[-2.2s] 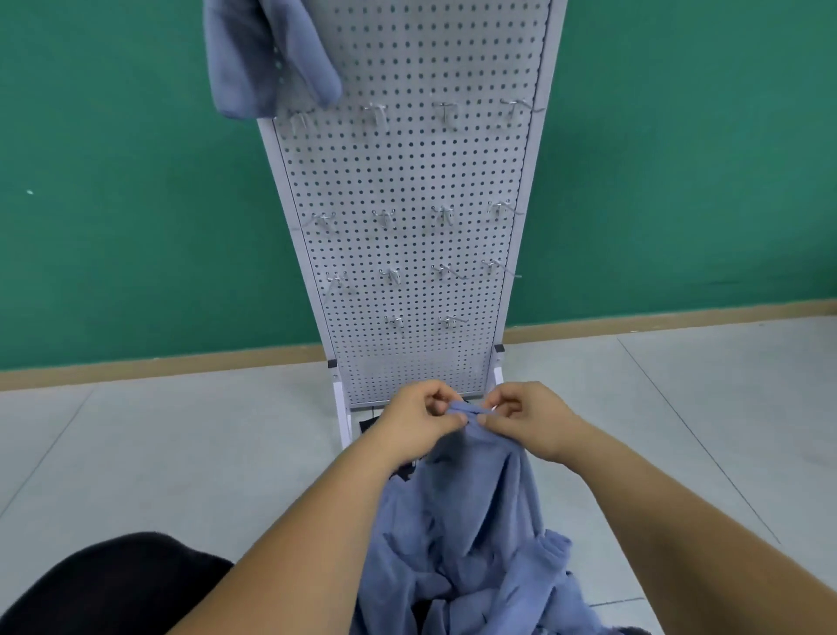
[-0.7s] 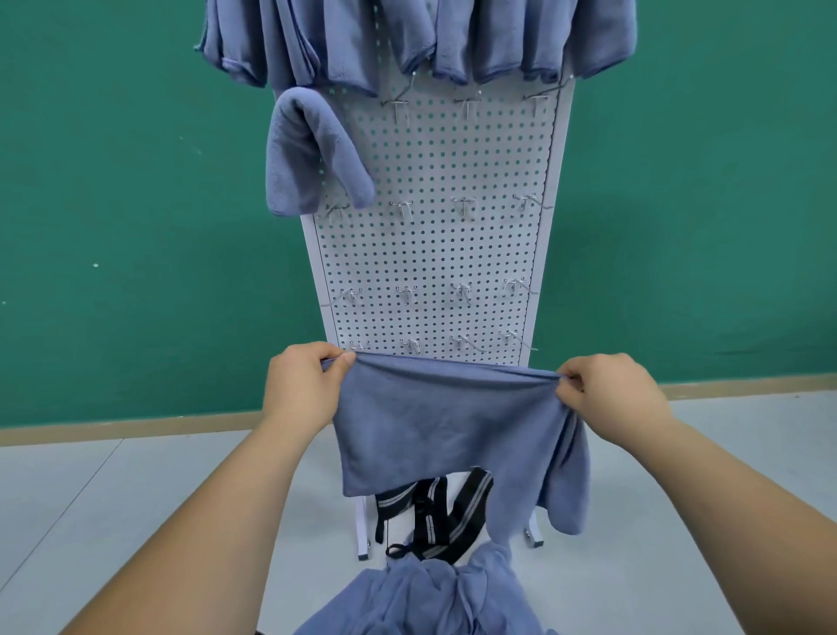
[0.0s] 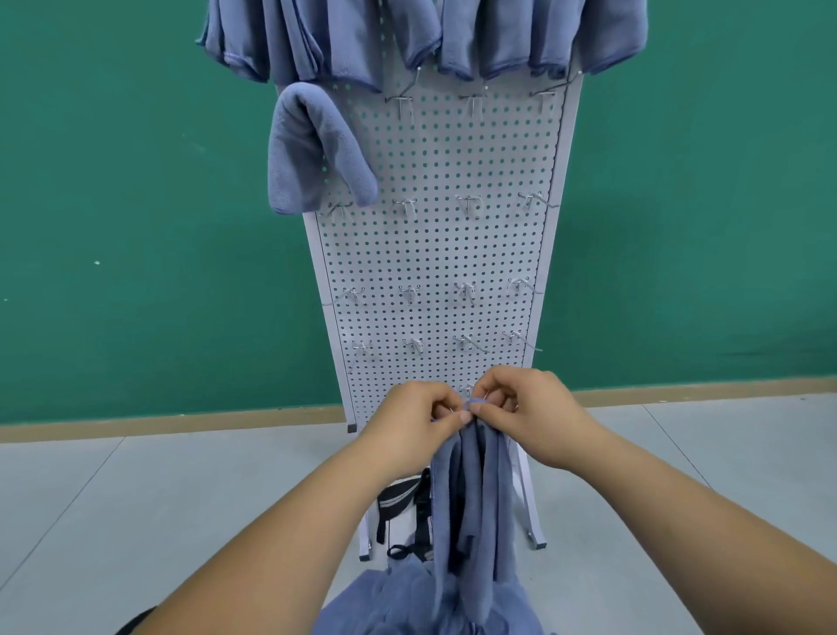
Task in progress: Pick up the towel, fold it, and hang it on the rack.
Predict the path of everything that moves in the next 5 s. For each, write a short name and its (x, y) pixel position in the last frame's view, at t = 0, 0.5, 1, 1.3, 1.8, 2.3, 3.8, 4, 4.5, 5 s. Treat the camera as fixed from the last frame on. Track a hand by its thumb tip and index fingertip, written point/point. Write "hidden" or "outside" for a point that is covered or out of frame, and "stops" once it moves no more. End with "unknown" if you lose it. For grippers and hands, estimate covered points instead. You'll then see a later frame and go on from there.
blue towel: (472, 504) (466, 432) (455, 448) (489, 500) (455, 495) (491, 500) (471, 449) (451, 454) (461, 413) (476, 473)
left hand: (467, 413)/(465, 417) (401, 377)/(400, 386) (371, 376)/(372, 376) (413, 397)/(412, 378) (452, 400)/(450, 381) (454, 408)/(455, 391) (367, 382)/(366, 378) (346, 371)/(347, 373) (358, 355)/(361, 362) (376, 366)/(374, 375)
right hand: (477, 407)/(479, 406) (527, 403)/(529, 399) (550, 388)/(553, 388) (532, 405)/(511, 387) (472, 408)/(476, 405) (469, 422)/(477, 421) (562, 364)/(562, 361) (549, 385)/(558, 388) (567, 363)/(575, 369) (563, 362)/(563, 366)

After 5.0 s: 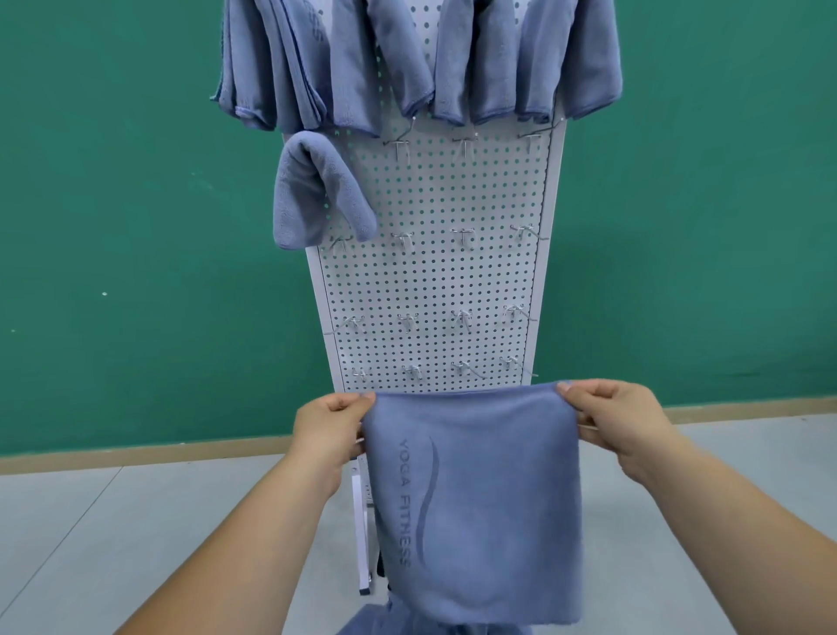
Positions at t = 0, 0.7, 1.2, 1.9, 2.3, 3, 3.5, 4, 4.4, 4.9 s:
blue towel: (475, 500) (459, 519) (471, 482) (483, 462) (440, 476) (471, 510) (441, 444) (464, 436) (464, 425) (466, 426)
left hand: (375, 394)/(373, 403) (449, 426)/(457, 421) (427, 422)/(439, 411) (424, 431)/(424, 425) (403, 406)/(408, 390) (446, 409)/(452, 408) (364, 365)/(369, 364) (359, 393)/(345, 387) (355, 392)/(351, 366) (374, 410)/(382, 392)
right hand: (558, 387)/(558, 392) (463, 420)/(460, 420) (472, 420)/(468, 411) (505, 400)/(496, 394) (500, 422)/(497, 418) (478, 482)/(471, 448) (526, 503)/(534, 486) (552, 389)/(562, 370) (565, 394)/(551, 377) (558, 413)/(548, 393)

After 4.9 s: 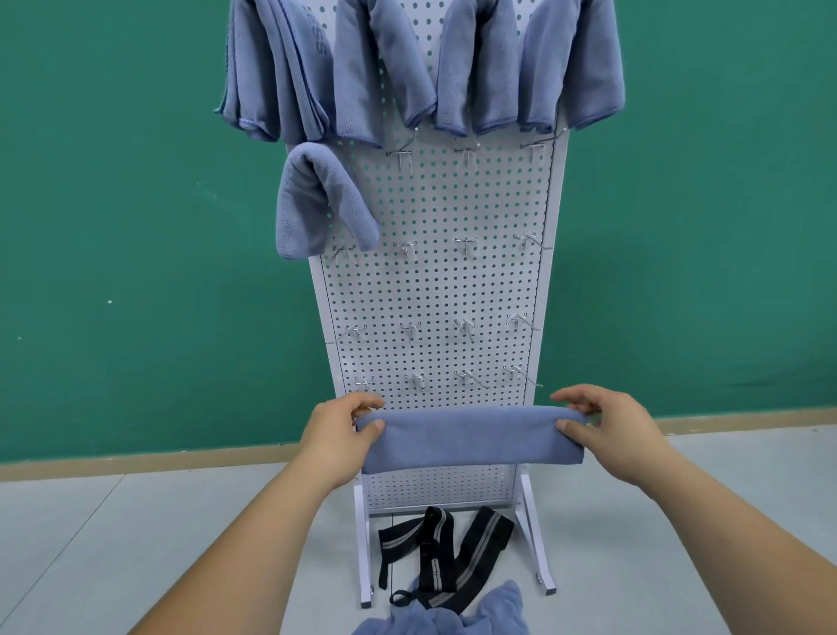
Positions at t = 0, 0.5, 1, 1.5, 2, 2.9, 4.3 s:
blue towel: (469, 437) (472, 449) (463, 470) (452, 421) (446, 383) (422, 122) (404, 197)
left hand: (376, 420)/(384, 402) (398, 439)/(388, 430) (386, 441)/(366, 448) (444, 420)/(430, 414) (440, 386)/(434, 364) (380, 124)/(396, 124) (426, 440)/(421, 406)
right hand: (563, 424)/(553, 404) (548, 437)/(551, 414) (528, 449)/(534, 455) (457, 440)/(473, 422) (448, 398)/(459, 383) (460, 121)/(452, 135) (456, 428)/(451, 384)

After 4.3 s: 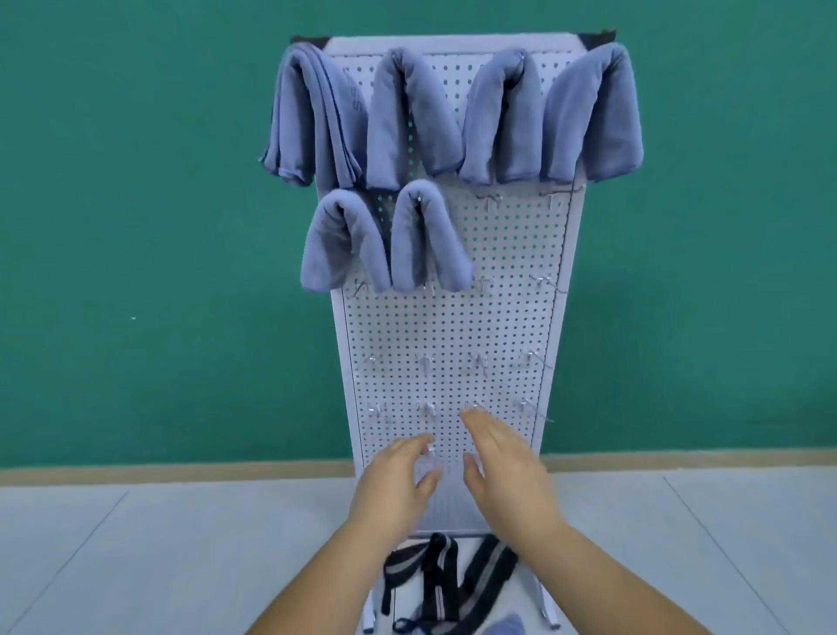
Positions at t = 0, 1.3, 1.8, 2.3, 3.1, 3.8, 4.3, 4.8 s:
blue towel: hidden outside outside (489, 553) (471, 538) (486, 539) (477, 538) (491, 551)
left hand: (437, 468)/(433, 434) outside (454, 566)/(451, 568) (470, 479)/(461, 479) (417, 489)/(410, 487) (450, 470)/(457, 437) (419, 440)/(418, 451) (449, 459)/(445, 468)
right hand: (467, 458)/(464, 414) outside (476, 584)/(485, 579) (517, 427)/(522, 445) (532, 463)/(534, 472) (505, 462)/(504, 472) (523, 471)/(527, 480) (501, 477)/(506, 481)

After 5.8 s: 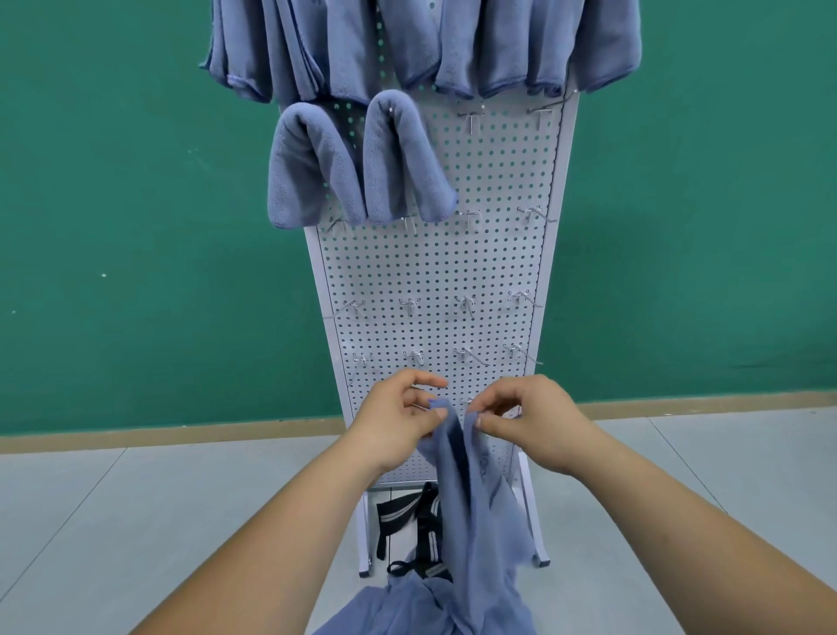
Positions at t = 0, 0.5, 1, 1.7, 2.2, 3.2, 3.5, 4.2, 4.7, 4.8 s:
blue towel: (477, 511) (455, 513) (479, 509) (454, 439) (448, 471) (463, 437) (471, 487) (463, 496) (486, 470) (492, 468)
left hand: (443, 412)/(446, 386) (465, 416)/(464, 393) (449, 417)/(452, 411) (362, 379)/(367, 376) (340, 397)/(339, 399) (353, 355)/(358, 367) (411, 399)/(408, 403) (457, 414)/(466, 410) (434, 428)/(434, 422) (426, 421)/(423, 419)
right hand: (477, 422)/(474, 418) (473, 416)/(467, 404) (471, 428)/(476, 427) (553, 403)/(557, 401) (525, 413)/(533, 412) (569, 357)/(562, 364) (518, 391)/(521, 395) (470, 412)/(464, 407) (493, 394)/(487, 390) (505, 390)/(498, 386)

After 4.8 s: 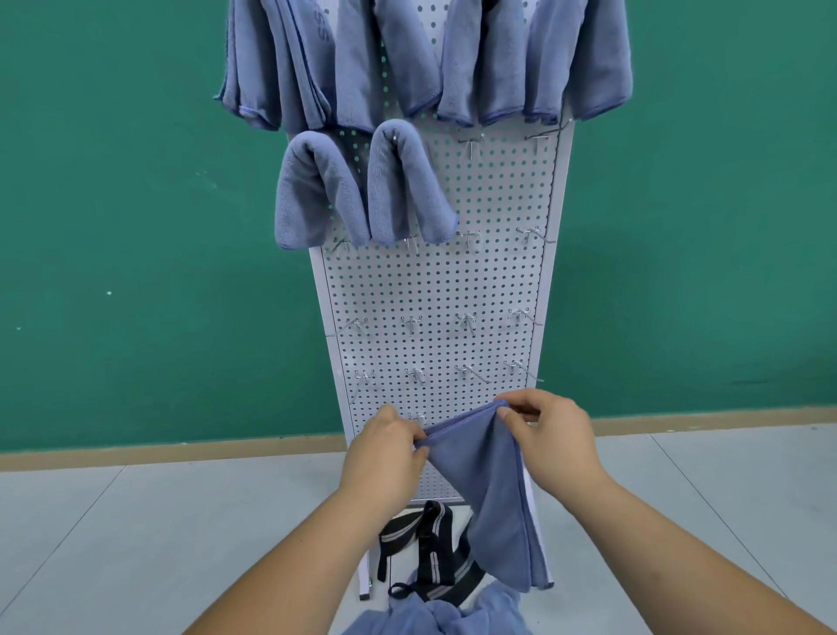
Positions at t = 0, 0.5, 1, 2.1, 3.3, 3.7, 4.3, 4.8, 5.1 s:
blue towel: (494, 487) (459, 480) (487, 522) (464, 419) (474, 426) (475, 443) (471, 442) (483, 394) (507, 347)
left hand: (428, 439)/(425, 438) (410, 421)/(411, 413) (466, 446)/(470, 426) (354, 365)/(357, 367) (384, 402)/(377, 419) (402, 446)/(394, 432) (427, 436)/(418, 413) (473, 410)/(482, 387) (504, 366)/(500, 326)
right hand: (506, 408)/(500, 404) (511, 435)/(513, 434) (474, 445)/(479, 442) (557, 397)/(551, 399) (567, 403)/(558, 399) (557, 445)/(561, 418) (520, 443)/(521, 418) (499, 414)/(496, 388) (514, 360)/(520, 343)

